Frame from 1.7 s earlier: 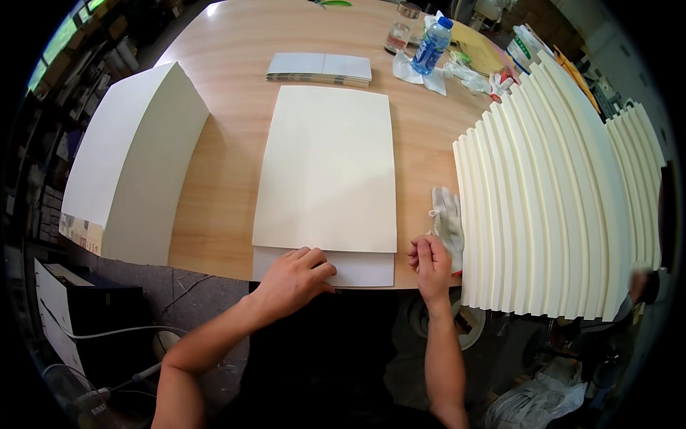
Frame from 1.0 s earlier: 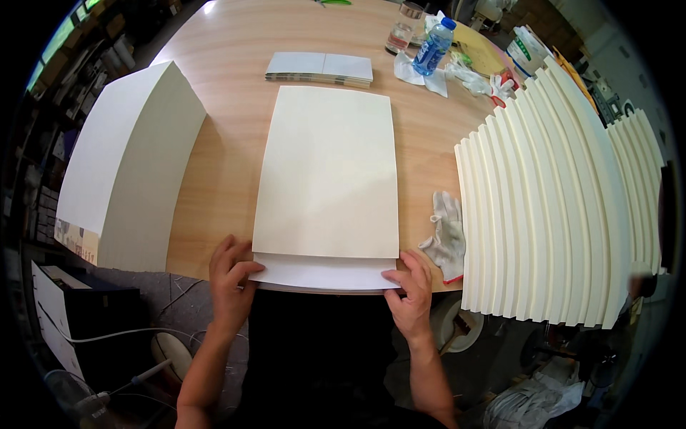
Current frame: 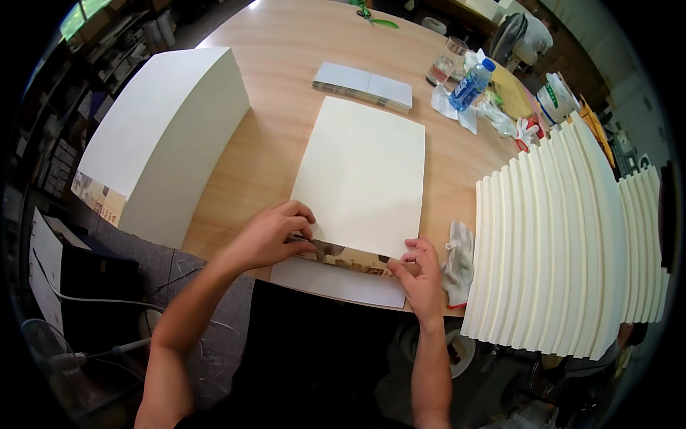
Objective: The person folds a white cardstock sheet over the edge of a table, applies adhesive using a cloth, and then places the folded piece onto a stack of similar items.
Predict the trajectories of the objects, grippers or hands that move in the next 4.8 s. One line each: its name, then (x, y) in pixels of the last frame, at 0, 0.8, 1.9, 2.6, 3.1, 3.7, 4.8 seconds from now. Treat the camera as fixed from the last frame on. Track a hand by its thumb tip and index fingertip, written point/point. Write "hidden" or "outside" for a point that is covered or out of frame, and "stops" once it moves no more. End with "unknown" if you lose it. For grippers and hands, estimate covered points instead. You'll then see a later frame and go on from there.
cream paper block: (362, 175) (362, 175) (362, 175) (362, 175) (375, 152) (219, 90) (135, 114)
printed paper strip: (348, 258) (359, 261) (317, 254) (368, 258) (376, 219) (113, 184) (86, 197)
white work glove with red cuff: (459, 263) (459, 263) (361, 262) (459, 254) (451, 273) (451, 273) (464, 257)
left hand: (310, 253)/(303, 241) (349, 244)/(392, 253) (360, 242)/(398, 263) (339, 249)/(374, 242) (340, 192)/(342, 189) (119, 150)/(113, 139) (94, 113)/(99, 69)
right hand: (388, 267)/(400, 264) (405, 251)/(413, 236) (378, 285)/(376, 276) (447, 280)/(450, 267) (451, 204)/(427, 216) (294, 101)/(276, 95) (428, 233)/(435, 224)

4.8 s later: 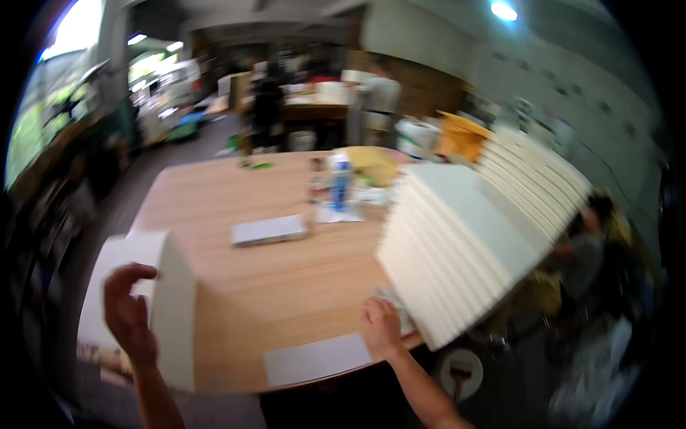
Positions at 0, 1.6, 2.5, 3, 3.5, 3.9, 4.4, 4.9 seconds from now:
cream paper block: (479, 214) (414, 254) (304, 302) (303, 303) (308, 300) (310, 301) (304, 296) (304, 296)
left hand: (141, 293)/(133, 266) (358, 225)/(359, 204) (266, 326)/(271, 332) (263, 368)/(259, 358) (269, 381)/(261, 362) (267, 380)/(261, 361) (268, 377)/(258, 358) (290, 375)/(286, 359)
right hand: (366, 309)/(366, 301) (506, 301)/(465, 283) (367, 316)/(362, 309) (368, 317)/(362, 318) (366, 330)/(365, 329) (365, 331)/(365, 329) (368, 331)/(371, 332) (381, 335)/(381, 339)

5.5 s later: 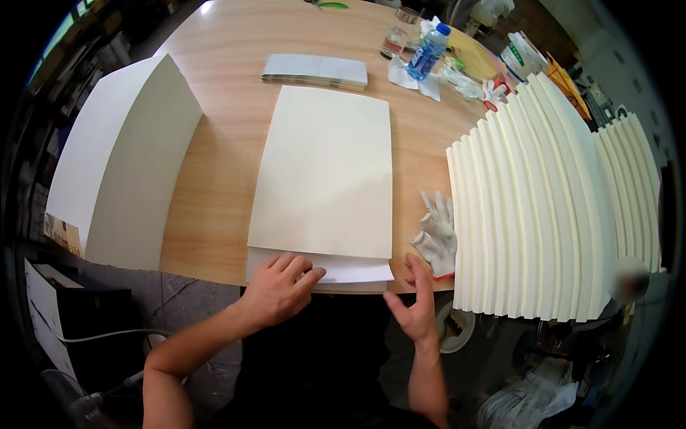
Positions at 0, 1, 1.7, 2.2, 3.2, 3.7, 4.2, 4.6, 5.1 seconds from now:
cream paper block: (325, 171) (325, 171) (325, 171) (325, 171) (325, 171) (325, 171) (334, 137) (216, 113) (49, 182)
printed paper strip: (332, 269) (316, 243) (320, 242) (323, 243) (334, 244) (337, 240) (345, 205) (207, 159) (81, 225)
white work glove with red cuff: (437, 233) (437, 233) (437, 233) (433, 225) (292, 236) (453, 246) (425, 261) stops
left hand: (306, 287)/(320, 273) (287, 237)/(275, 229) (298, 226)/(315, 204) (321, 222)/(361, 239) (332, 230)/(376, 240) (300, 233)/(343, 215) (301, 184)/(306, 176) (146, 128)/(143, 122) (75, 230)/(57, 205)
right hand: (389, 290)/(406, 261) (365, 243)/(383, 243) (369, 237)/(383, 235) (429, 243)/(430, 237) (261, 263)/(258, 256) (426, 248)/(428, 236) (440, 195)/(432, 198) (334, 136)/(308, 128) (130, 111)/(134, 113)

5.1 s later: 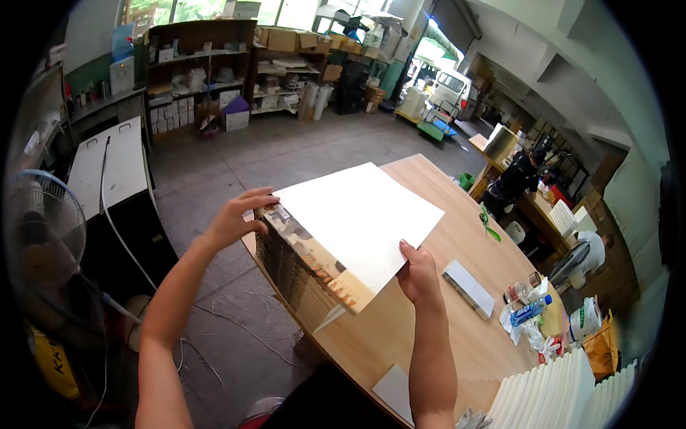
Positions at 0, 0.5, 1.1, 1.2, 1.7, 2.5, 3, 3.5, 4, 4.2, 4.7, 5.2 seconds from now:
cream paper block: (359, 225) (356, 213) stops
cream paper block: (574, 412) (574, 412) (574, 412) (574, 412) (574, 412) (576, 387) (501, 351) (442, 354) (439, 355) (447, 356) (451, 359) (457, 355)
printed paper strip: (311, 255) (298, 241) (306, 243) stops
printed paper strip: (393, 393) (393, 393) (393, 393) (393, 393) (393, 393) (393, 393) (393, 393) (393, 393) (393, 393) (393, 393) (393, 393) (400, 410)
left hand: (266, 227)/(277, 196) (262, 209)/(268, 182) (523, 361)/(549, 343) (553, 409)/(564, 407) outside (580, 362)/(587, 357) (473, 307)/(478, 332) (409, 346)/(397, 350) (382, 347)/(380, 343) (363, 374)/(378, 359) (362, 374)/(380, 358) (385, 412)/(398, 406)
right hand: (402, 238)/(393, 234) (395, 234)/(385, 242) (444, 420)/(451, 417) (445, 425)/(453, 420) outside unknown

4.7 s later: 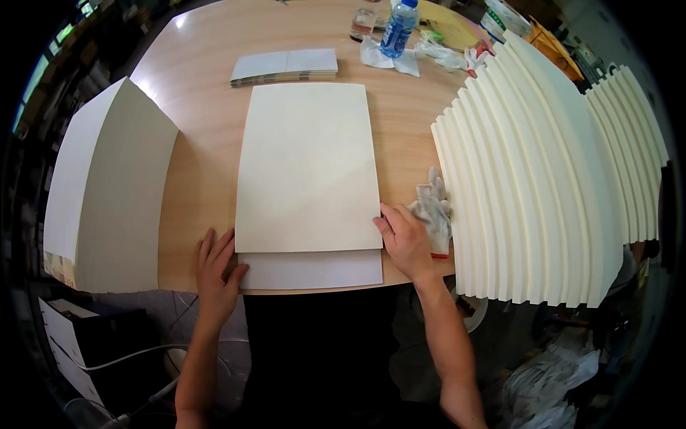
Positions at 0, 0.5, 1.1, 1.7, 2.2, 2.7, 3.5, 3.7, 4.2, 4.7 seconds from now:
printed paper strip: (311, 269) (326, 268) (310, 269) (310, 266) (309, 266) (315, 240) (321, 240) (315, 242) (328, 241) (325, 238)
white work glove with red cuff: (433, 212) (433, 212) (433, 212) (433, 212) (433, 212) (433, 212) (429, 203) (410, 213) (303, 241) (292, 241)
left hand: (242, 268)/(237, 238) (301, 290)/(305, 273) (246, 278)/(246, 266) (243, 276)/(246, 268) (242, 278)/(244, 269) (282, 236)/(266, 232) (316, 222)/(364, 228) (292, 229)/(359, 228) (331, 217)/(370, 230) (330, 215)/(366, 226)
right hand: (377, 219)/(380, 205) (410, 258)/(404, 251) (370, 286)/(388, 250) (378, 280)/(376, 271) (379, 280)/(377, 266) (360, 230)/(377, 227) (432, 220)/(434, 207) (410, 234)/(411, 223) (265, 264)/(260, 256) (246, 262)/(246, 255)

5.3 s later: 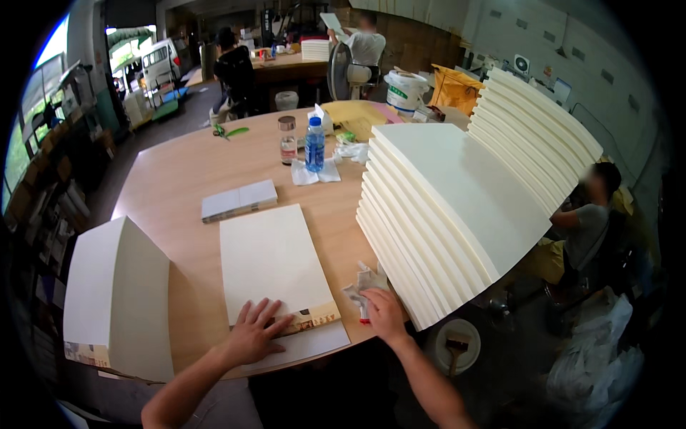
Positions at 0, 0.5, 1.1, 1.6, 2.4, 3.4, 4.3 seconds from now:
cream paper block: (273, 266) (268, 245) (76, 291) (74, 306) (115, 351) stops
cream paper block: (466, 188) (466, 188) (466, 188) (466, 188) (466, 188) (480, 181) (407, 189)
printed paper strip: (295, 321) (282, 275) (107, 337) (102, 342) hidden hidden hidden
left hand: (282, 345)/(289, 321) (249, 266)/(248, 265) (83, 348)/(67, 331) (87, 358)/(71, 335) (387, 220)/(402, 189) (462, 231)/(482, 212) (321, 172)/(319, 155)
right hand: (369, 300)/(364, 292) (346, 249)/(323, 273) (122, 252)/(122, 243) (106, 278)/(118, 279) (360, 324)/(365, 311) (466, 283)/(496, 246) (523, 304)/(458, 296)

